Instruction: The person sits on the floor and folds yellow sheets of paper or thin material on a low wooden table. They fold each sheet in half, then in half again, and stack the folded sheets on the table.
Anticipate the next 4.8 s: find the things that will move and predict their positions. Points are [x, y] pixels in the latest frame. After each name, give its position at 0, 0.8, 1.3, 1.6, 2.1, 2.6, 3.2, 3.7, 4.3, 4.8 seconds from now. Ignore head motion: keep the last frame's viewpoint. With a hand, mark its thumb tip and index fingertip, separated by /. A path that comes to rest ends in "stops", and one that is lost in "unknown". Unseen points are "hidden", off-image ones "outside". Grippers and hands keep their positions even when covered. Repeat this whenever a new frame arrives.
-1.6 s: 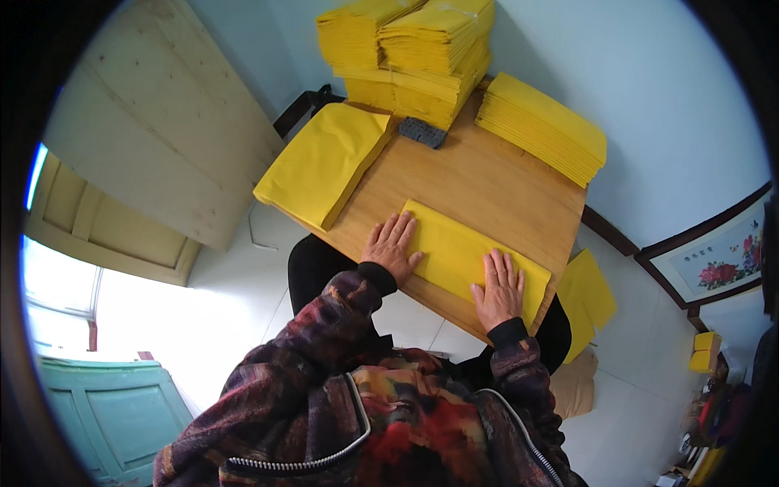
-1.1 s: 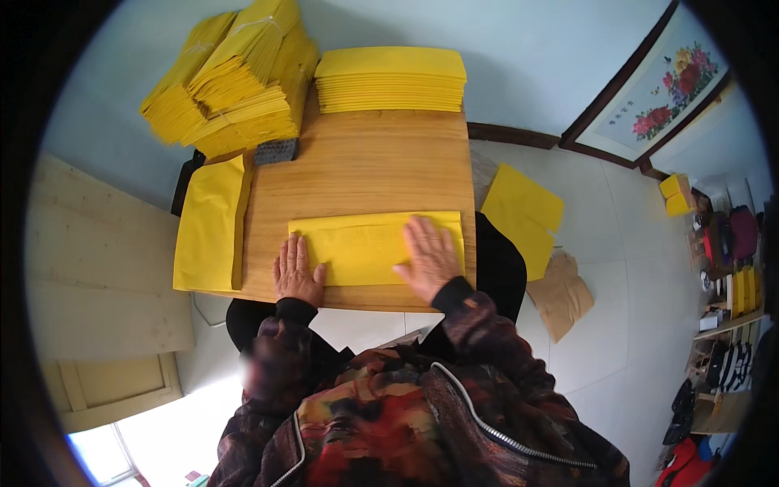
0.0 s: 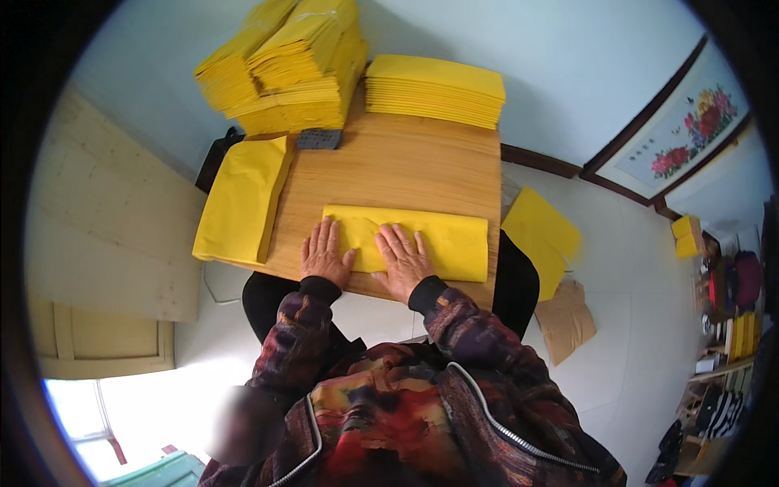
folded yellow sheet: [405, 242] [403, 243] [396, 250] [386, 268] [370, 158] [408, 211] [388, 175] [394, 246] [397, 248] [399, 251]
left hand: [351, 252]/[332, 223] [381, 270]/[367, 235] [368, 309]/[373, 308] [380, 295]/[387, 294] [338, 227]/[339, 200] [379, 238]/[379, 221] [381, 229]/[381, 214] [412, 278]/[420, 279] [383, 254]/[372, 221] [343, 253]/[323, 224]
right hand: [378, 274]/[386, 234] [423, 268]/[426, 232] [419, 239]/[423, 214] [405, 263]/[413, 248] [416, 216]/[420, 195] [421, 238]/[417, 225] [427, 223]/[425, 210] [422, 228]/[422, 210] [393, 251]/[396, 222] [449, 247]/[467, 214]

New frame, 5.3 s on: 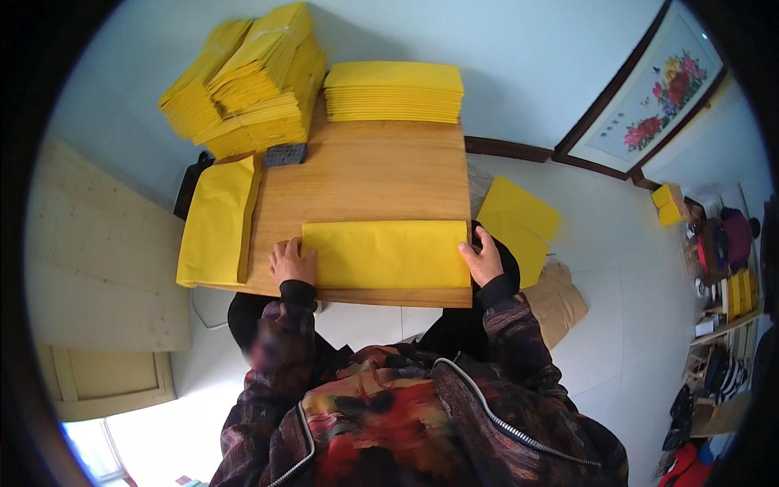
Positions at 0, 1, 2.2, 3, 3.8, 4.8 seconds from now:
folded yellow sheet: [386, 253] [418, 265] [434, 235] [398, 66] [397, 77] [397, 80]
left hand: [311, 254]/[298, 242] [343, 252]/[328, 248] [363, 223]/[365, 218] [326, 65]/[328, 68] [326, 75]/[325, 78] [333, 80]/[329, 82]
right hand: [459, 246]/[476, 228] [484, 274]/[484, 259] [510, 248]/[504, 242] [458, 64]/[458, 71] [452, 76]/[454, 82] [455, 78]/[457, 85]

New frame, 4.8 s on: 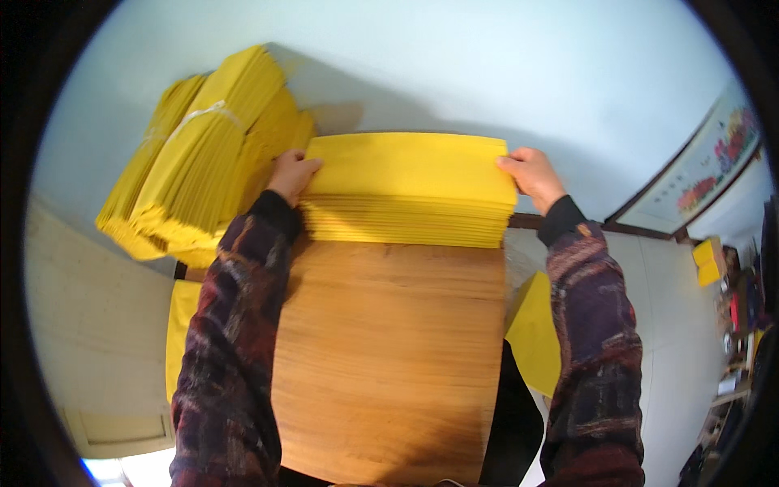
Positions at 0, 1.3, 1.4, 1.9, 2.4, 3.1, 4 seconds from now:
folded yellow sheet: [409, 167] [403, 179] [398, 184] [397, 181] [392, 174] stops
left hand: [321, 159]/[318, 158] [370, 167]/[362, 146] [366, 170]/[358, 149] [369, 171]/[356, 149] [355, 448]/[356, 429] [254, 443]/[246, 438] [262, 448]/[257, 449]
right hand: [497, 157]/[499, 164] [430, 172]/[437, 152] [429, 173]/[436, 152] [430, 175]/[437, 154] [405, 335]/[407, 316] [317, 448]/[309, 439] [301, 281]/[299, 261]

